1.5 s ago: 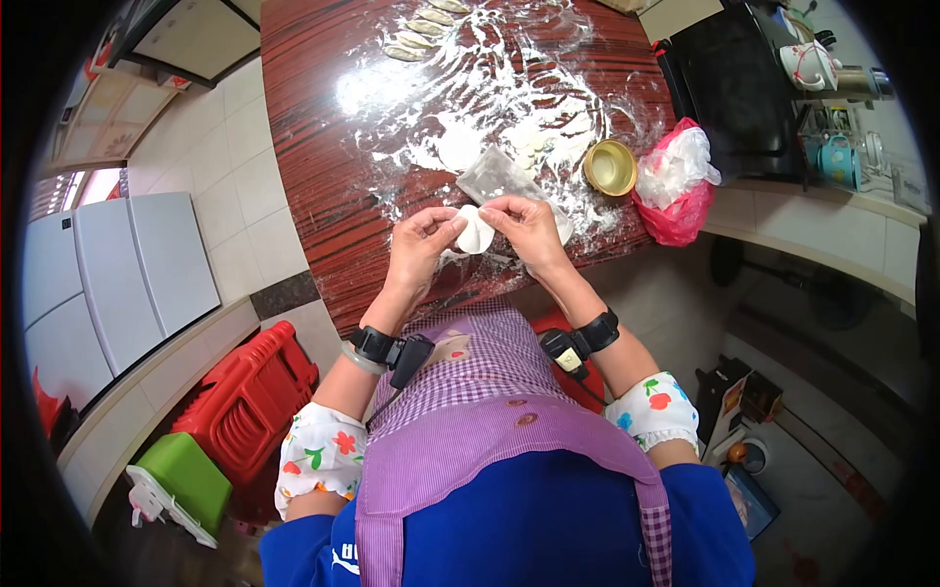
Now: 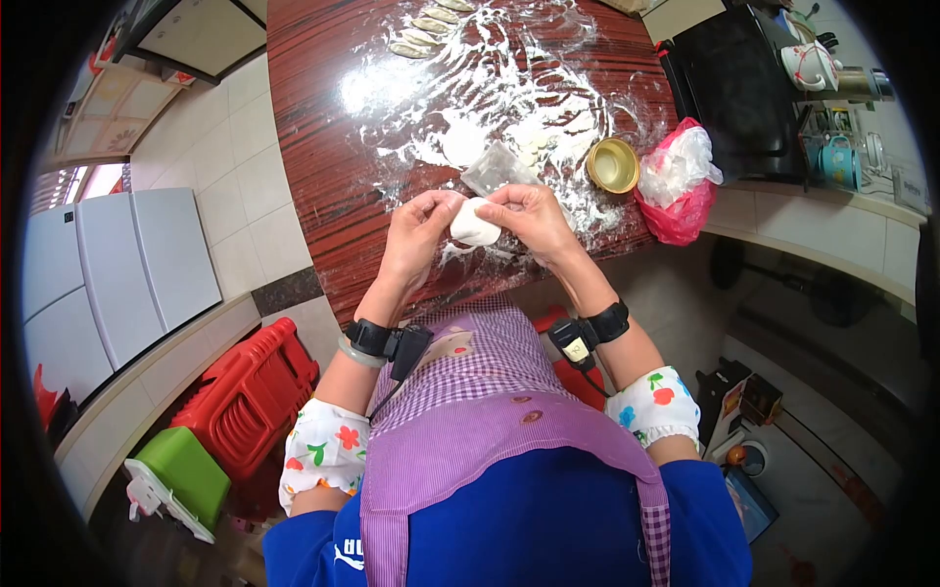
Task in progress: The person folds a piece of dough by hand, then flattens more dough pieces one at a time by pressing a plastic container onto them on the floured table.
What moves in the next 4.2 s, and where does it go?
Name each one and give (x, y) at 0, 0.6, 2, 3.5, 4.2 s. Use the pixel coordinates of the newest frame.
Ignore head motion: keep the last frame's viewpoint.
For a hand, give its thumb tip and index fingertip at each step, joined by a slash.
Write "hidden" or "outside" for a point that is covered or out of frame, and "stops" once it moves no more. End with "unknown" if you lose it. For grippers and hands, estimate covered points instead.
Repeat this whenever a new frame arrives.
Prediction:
clear plastic container with green label: (507, 181) (507, 181) (633, 198) (579, 222) (555, 223)
thin round dough wrapper: (474, 223) (479, 221) (460, 139) stops
left hand: (462, 206)/(465, 200) (467, 218)/(463, 191) (573, 163)/(577, 129) (504, 200)/(507, 179) (469, 211)/(465, 208)
right hand: (479, 208)/(478, 207) (474, 228)/(476, 222) (609, 222)/(647, 191) (560, 247)/(593, 210) (538, 248)/(576, 207)

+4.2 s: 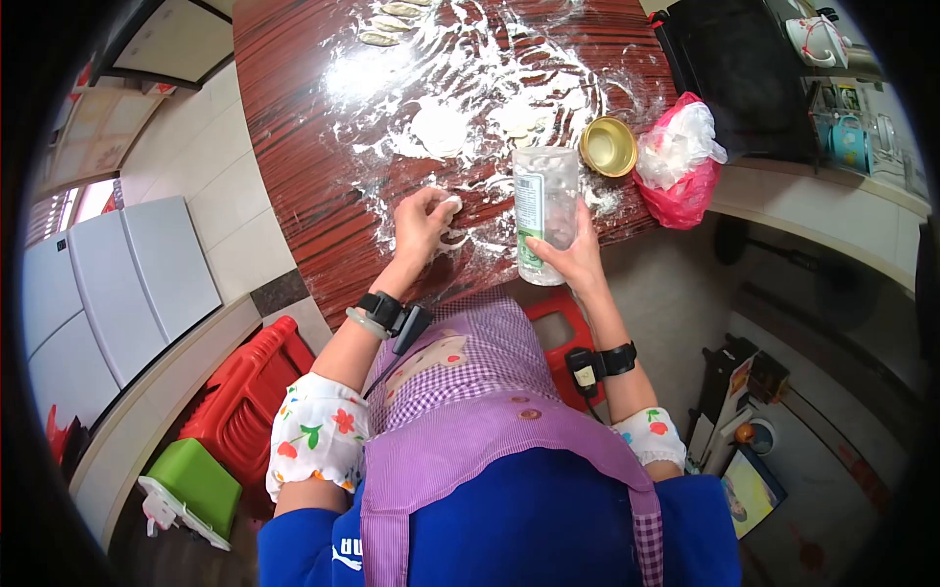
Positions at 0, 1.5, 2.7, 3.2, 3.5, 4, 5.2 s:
clear plastic container with green label: (546, 213) (441, 193) (440, 197) (519, 178) (515, 184) (441, 205) (437, 193)
small white dough piece: (446, 204) hidden (432, 191) (432, 191) (428, 191) (434, 192) hidden
left hand: (454, 204)/(450, 201) (417, 138)/(400, 105) (396, 244)/(391, 234) (454, 222)/(443, 213) (431, 207)/(433, 195) (371, 234)/(365, 212) (379, 219)/(374, 213)
right hand: (529, 241)/(570, 193) (446, 173)/(457, 144) (463, 226)/(446, 158) (505, 205)/(539, 149) (501, 214)/(536, 156) (469, 237)/(461, 169) (450, 214)/(441, 157)

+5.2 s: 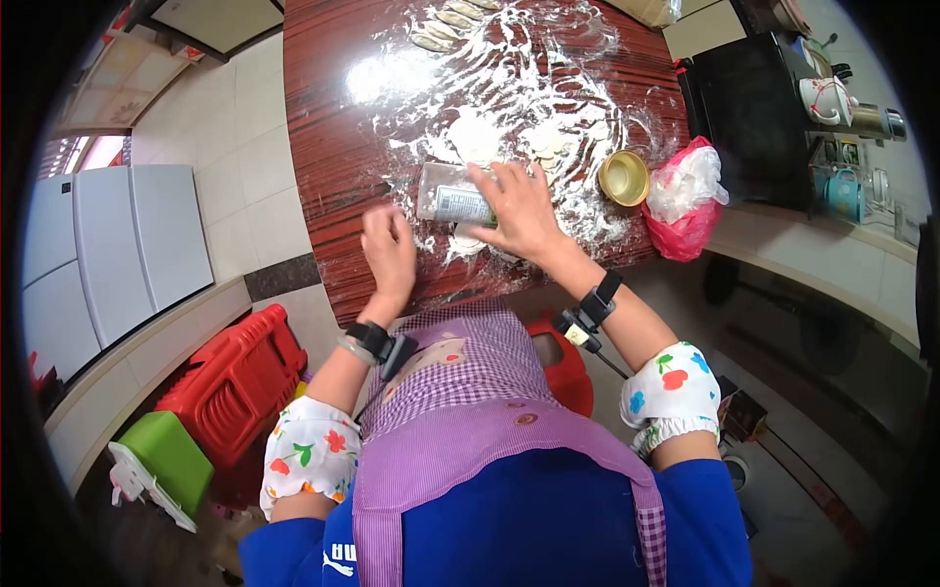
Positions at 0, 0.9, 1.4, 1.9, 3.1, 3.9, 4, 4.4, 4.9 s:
clear plastic container with green label: (473, 197) (540, 217) (523, 207) (463, 240) (478, 184) (542, 198) (529, 193) (463, 229) (464, 197)
small white dough piece: hidden (386, 195) (466, 225) hidden (468, 227) (472, 230) (470, 222) (465, 223) (458, 226)
left hand: (408, 214)/(403, 208) (381, 210)/(382, 194) (474, 268)/(473, 229) (441, 213)/(431, 181) (446, 235)/(436, 220) (479, 286)/(476, 245) (477, 277)/(473, 235) (399, 234)/(389, 212) (444, 151)/(426, 122)
right hand: (477, 220)/(479, 164) (532, 248)/(568, 193) (518, 244)/(552, 182) (466, 262)/(455, 213) (493, 228)/(507, 161) (529, 232)/(568, 180) (522, 233)/(559, 175) (491, 254)/(469, 198) (475, 173)/(487, 172)

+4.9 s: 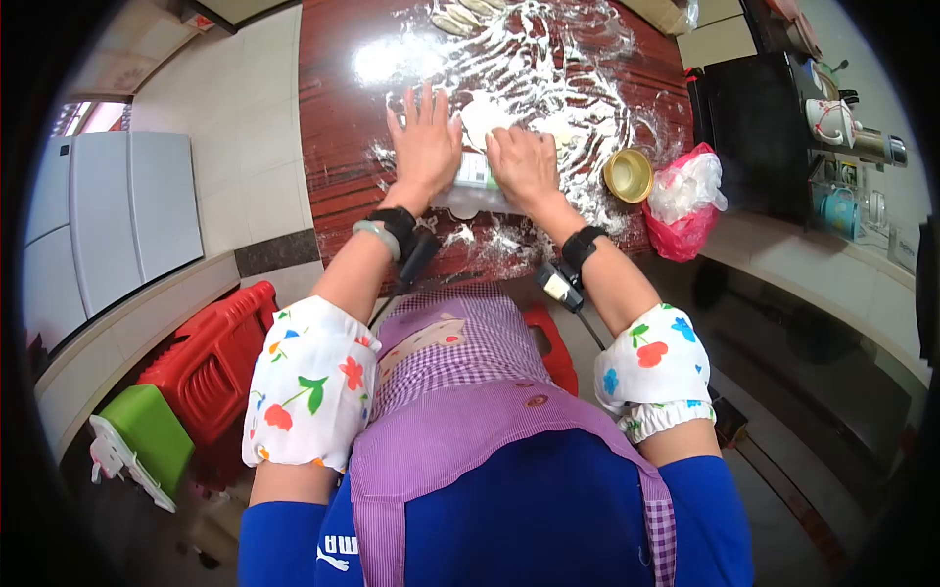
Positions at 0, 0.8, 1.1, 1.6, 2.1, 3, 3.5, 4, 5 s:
clear plastic container with green label: (473, 179) (474, 192) (553, 181) (556, 198) (511, 189) (468, 217) (473, 179) (515, 172) (479, 210)
small white dough piece: (464, 207) (465, 205) (466, 204) (473, 173) (467, 210) (466, 210) (465, 210) (470, 207) hidden
left hand: (457, 132)/(442, 102) (395, 217)/(395, 207) (454, 208)/(448, 184) (470, 191)/(468, 186) (451, 241)/(465, 215) (457, 192)/(450, 160) (416, 211)/(424, 195) (468, 247)/(478, 214) (473, 210)/(467, 177)
right hand: (486, 156)/(497, 156) (485, 223)/(490, 160) (532, 215)/(572, 171) (541, 227)/(585, 185) (515, 233)/(549, 174) (476, 217)/(490, 191) (471, 199)/(471, 144) (512, 208)/(545, 146) (484, 222)/(488, 197)

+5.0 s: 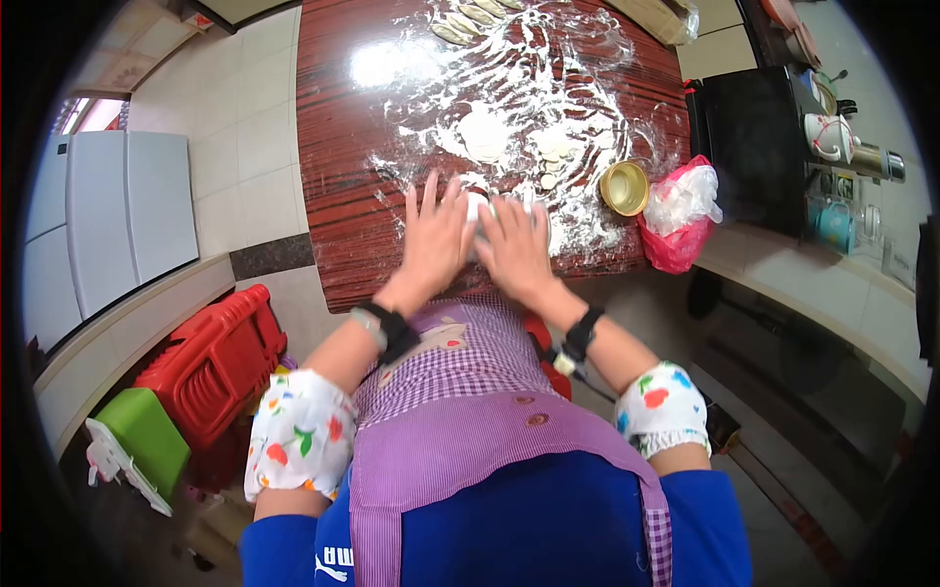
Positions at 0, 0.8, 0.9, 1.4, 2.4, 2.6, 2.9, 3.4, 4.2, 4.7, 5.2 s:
clear plastic container with green label: (476, 223) (506, 171) (565, 182) (559, 219) (538, 212) (491, 203) (457, 234) (531, 208) (475, 240) (477, 240) (471, 184)
left hand: (471, 222)/(464, 190) (434, 220)/(431, 203) (457, 212)/(455, 192) (411, 171)/(408, 164) (438, 247)/(453, 233) (411, 235)/(427, 212) (415, 202)/(421, 175) (441, 256)/(463, 229) (456, 204)/(452, 173) (456, 229)/(460, 197) (416, 206)/(411, 194)
right hand: (481, 235)/(486, 210) (510, 217)/(530, 158) (535, 213)/(578, 168) (536, 248)/(578, 207) (524, 245)/(566, 195) (497, 242)/(524, 181) (463, 265)/(468, 207) (520, 237)/(566, 187) (470, 261)/(469, 218) (479, 234)/(485, 211) (482, 215)/(485, 152)

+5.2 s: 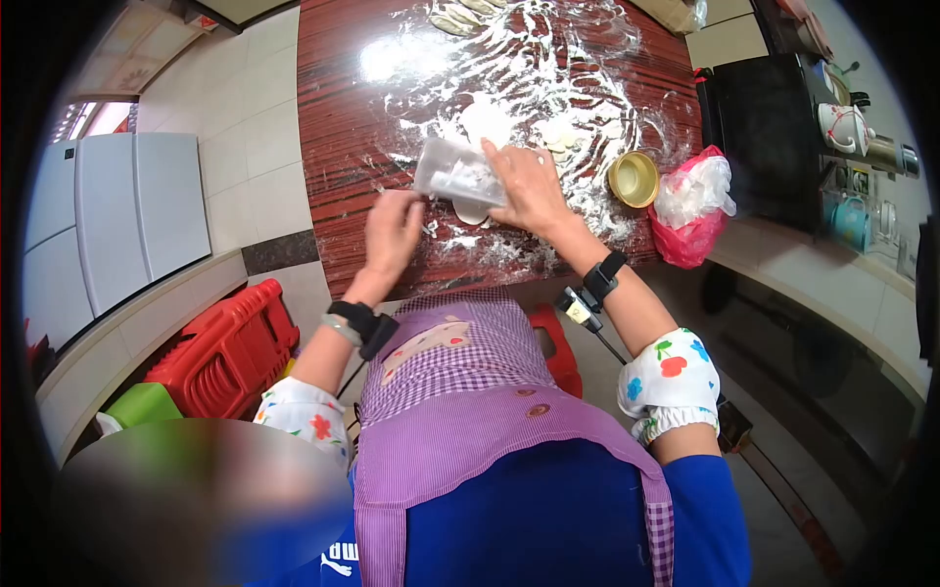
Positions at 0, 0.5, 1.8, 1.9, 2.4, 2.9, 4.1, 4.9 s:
clear plastic container with green label: (473, 176) (545, 183) (471, 226) (470, 222) (473, 235) (454, 173) (481, 172) (485, 210)
left hand: (417, 199)/(413, 187) (465, 201)/(466, 189) (449, 225)/(444, 196) (455, 205)/(446, 178) (459, 233)/(449, 194) (411, 237)/(420, 221) (445, 117)/(440, 90) (439, 250)/(446, 228)
right hand: (486, 208)/(486, 144) (535, 217)/(574, 163) (480, 248)/(458, 203) (470, 230)/(464, 191) (481, 230)/(481, 202) (468, 201)/(452, 139) (474, 164)/(493, 129) (500, 247)/(497, 186)

